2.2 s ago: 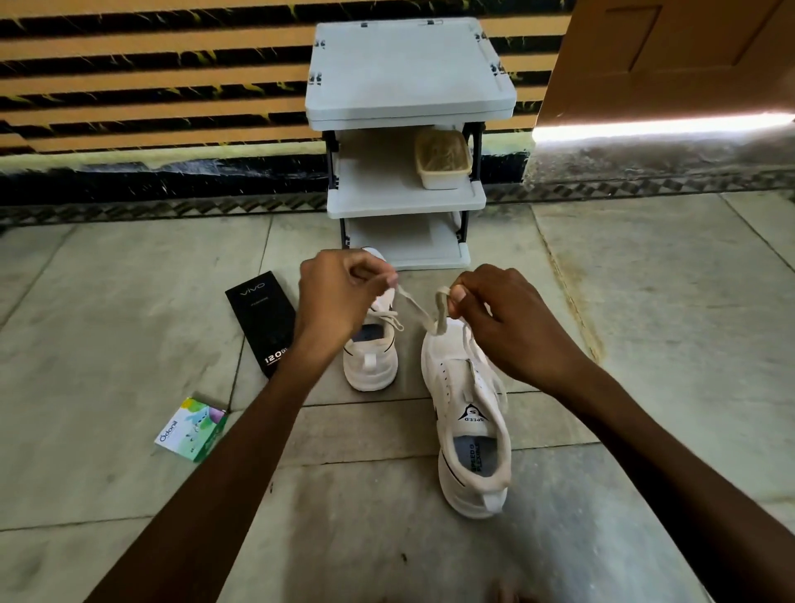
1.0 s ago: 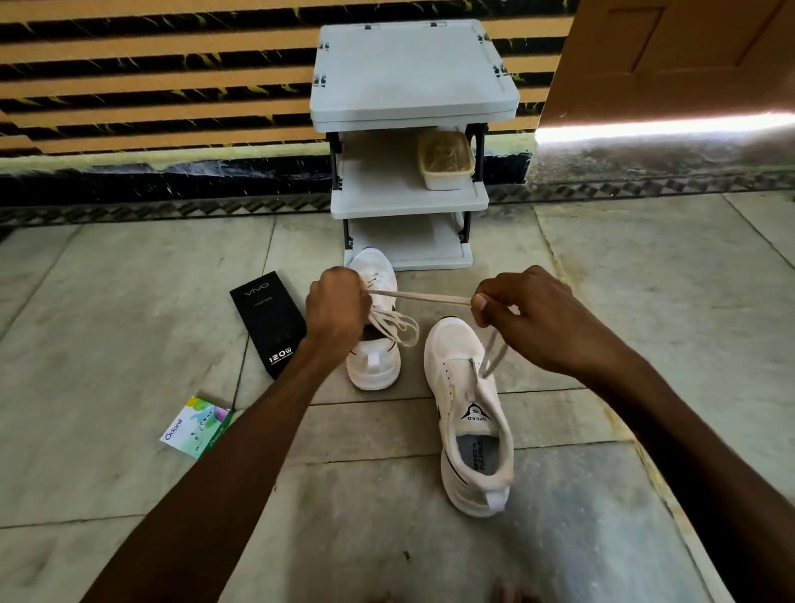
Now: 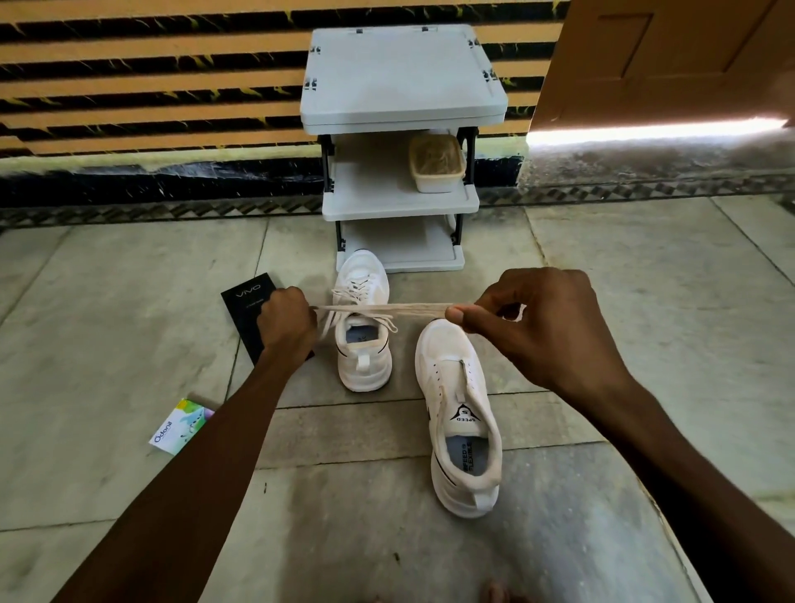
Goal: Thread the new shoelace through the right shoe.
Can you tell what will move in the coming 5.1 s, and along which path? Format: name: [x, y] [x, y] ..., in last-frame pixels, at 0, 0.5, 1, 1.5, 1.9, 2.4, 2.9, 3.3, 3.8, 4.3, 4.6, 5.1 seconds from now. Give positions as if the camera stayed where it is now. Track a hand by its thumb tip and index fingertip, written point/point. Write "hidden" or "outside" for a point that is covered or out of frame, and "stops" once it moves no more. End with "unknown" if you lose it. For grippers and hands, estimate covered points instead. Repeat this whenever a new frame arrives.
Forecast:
white shoelace: [397, 308] [494, 313] [527, 396] [522, 412] [532, 369] [526, 366] [524, 364] [527, 365] [528, 369] [538, 372] [529, 368] [503, 350]
left hand: [303, 309]/[296, 309] [470, 297]/[476, 291] [504, 320]/[498, 310] [454, 335]/[452, 325] [451, 379]/[432, 364] [444, 368]/[435, 362] [442, 368]/[437, 365] [443, 372]/[439, 368] [428, 358]/[427, 360] [428, 358]/[429, 364] [418, 353]/[415, 354] [412, 244]/[418, 245]
right hand: [447, 303]/[467, 324] [515, 291]/[536, 316] [498, 342]/[495, 332] [462, 339]/[461, 342] [451, 359]/[455, 363] [446, 366]/[451, 370] [449, 371]/[445, 373] [445, 364]/[443, 367] [449, 363]/[444, 366] [485, 350]/[463, 346] [436, 376]/[456, 405] [449, 393]/[451, 401]

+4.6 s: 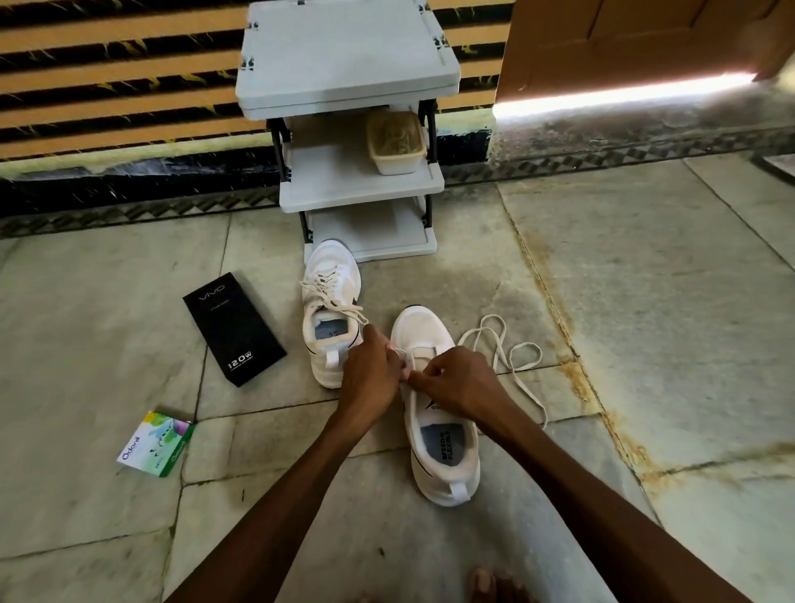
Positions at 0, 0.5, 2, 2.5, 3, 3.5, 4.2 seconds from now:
white shoelace: [503, 351] [471, 336] [382, 280] [391, 359] [431, 357] [413, 338] [381, 401]
left hand: [389, 344]/[387, 345] [367, 232]/[373, 232] [364, 237]/[373, 240] [381, 317]/[370, 334] [427, 352]/[426, 343] [433, 297]/[423, 302] [445, 317]/[447, 317]
right hand: [407, 367]/[431, 394] [423, 383]/[426, 391] [421, 381]/[430, 385] [433, 360]/[443, 376] [453, 364]/[459, 364] [485, 349]/[474, 339] [437, 332]/[462, 312]

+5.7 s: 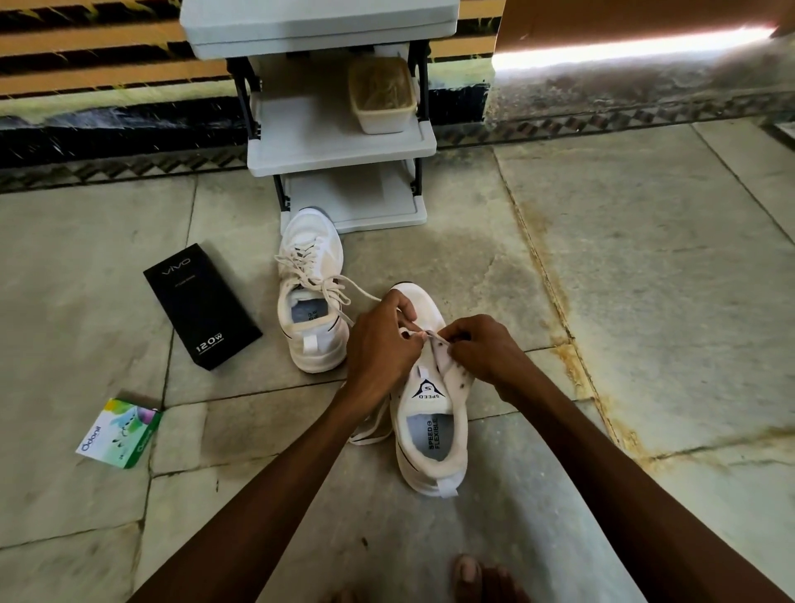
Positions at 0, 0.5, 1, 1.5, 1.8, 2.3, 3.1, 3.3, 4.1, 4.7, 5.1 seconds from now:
white shoelace: [391, 323] [371, 306] [376, 303] [393, 315] [450, 324] [433, 324] [443, 313] [448, 310] [452, 283] [432, 333] [403, 154]
white sneaker with open eyelets: [427, 392] [428, 393] [426, 390] [425, 389] [424, 390] [424, 391] [426, 393] [426, 392] [427, 396] [422, 449] [422, 449]
left hand: [424, 336]/[413, 321] [421, 342]/[432, 330] [426, 333]/[420, 313] [424, 353]/[399, 306] [424, 349]/[406, 302] [432, 341]/[425, 304] [423, 344]/[423, 307] [424, 345]/[423, 308] [428, 344]/[413, 303] [396, 257]/[426, 238] outside
right hand: [461, 348]/[437, 345] [462, 347]/[435, 345] [436, 335]/[434, 334] [464, 300]/[461, 294] [507, 253]/[509, 247] [440, 308]/[442, 323] [441, 287]/[443, 319] [453, 285]/[453, 316] [447, 231]/[441, 275] [425, 259]/[424, 281] outside

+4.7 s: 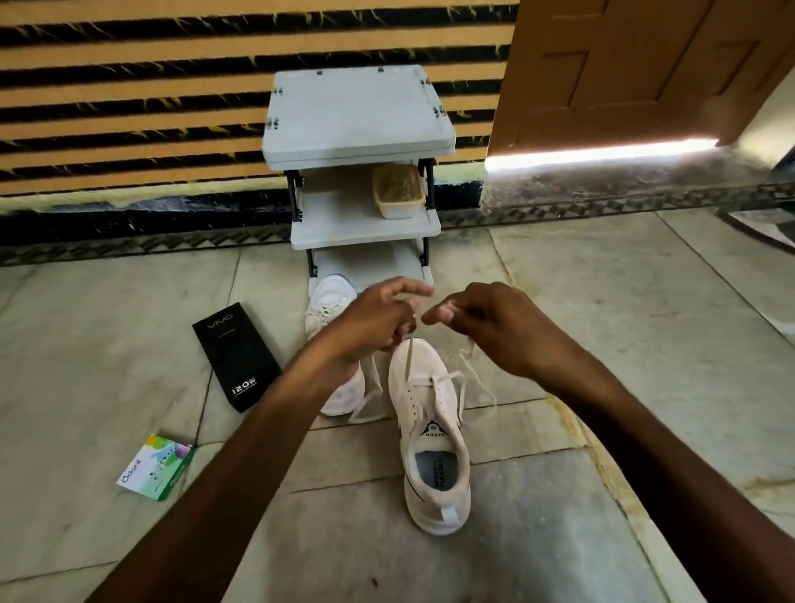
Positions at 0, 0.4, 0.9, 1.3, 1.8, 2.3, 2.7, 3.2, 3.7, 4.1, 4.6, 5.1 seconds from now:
white shoelace: [437, 367] [419, 238] [413, 37] outside [383, 227] [444, 349] [446, 357] [446, 359] [420, 362] [427, 333] [399, 70] outside
left hand: [410, 308]/[432, 294] [377, 86]/[412, 89] outside outside [352, 100]/[375, 102] [399, 372]/[390, 386] [397, 371]/[394, 374] [384, 355]/[372, 354] [384, 369]/[393, 365] [374, 264]/[395, 267] outside outside
right hand: [431, 307]/[431, 325] [443, 126]/[456, 132] outside unknown

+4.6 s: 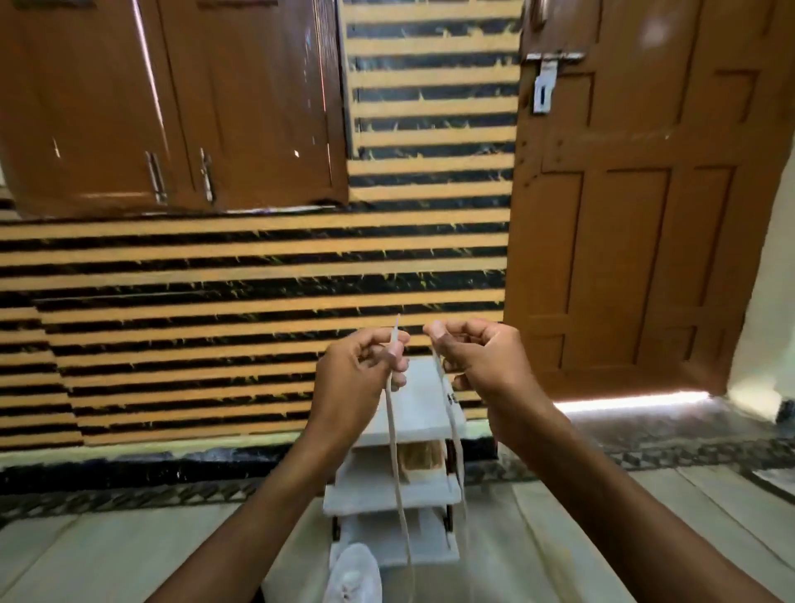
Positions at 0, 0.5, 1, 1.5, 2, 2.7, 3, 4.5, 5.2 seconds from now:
white shoelace: [422, 441] [432, 367] [470, 493] outside outside outside outside [445, 336] [463, 565]
left hand: [397, 342]/[406, 344] [408, 250]/[414, 243] [418, 369]/[434, 363] outside outside outside [439, 565]/[433, 539] [433, 230]/[436, 231] [430, 456]/[432, 459]
right hand: [432, 328]/[427, 334] [443, 251]/[433, 254] [470, 365]/[458, 371] outside outside outside [465, 564]/[460, 568] [439, 226]/[448, 231] [462, 473]/[463, 485]

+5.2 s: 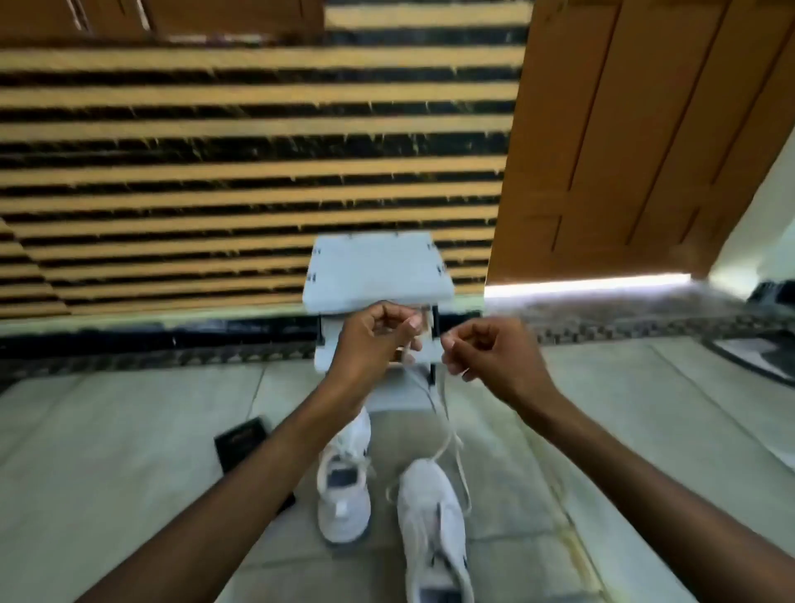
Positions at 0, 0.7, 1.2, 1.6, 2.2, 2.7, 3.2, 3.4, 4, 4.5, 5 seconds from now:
white shoelace: [445, 416] [463, 490] [462, 500] [462, 502] [460, 494] [469, 505] [469, 473] [470, 500] [478, 459] [475, 514] [474, 540]
white sneaker with open eyelets: [434, 545] [438, 581] stops
left hand: [417, 324]/[418, 327] [425, 530]/[430, 532] [438, 523]/[439, 526] [440, 524]/[438, 525] [439, 530]/[432, 503] [446, 544]/[442, 508] [442, 539]/[448, 510] [438, 536]/[449, 515] [432, 539]/[444, 508] [436, 538]/[437, 513] [433, 536]/[420, 512]
right hand: [448, 340]/[448, 350] [436, 543]/[449, 538] [459, 541]/[455, 534] [461, 538]/[453, 529] [453, 535]/[451, 535] [488, 468]/[478, 460] [479, 427]/[481, 435] [464, 473]/[456, 485] [487, 425]/[497, 424] [506, 542]/[515, 554] [454, 529]/[445, 526]

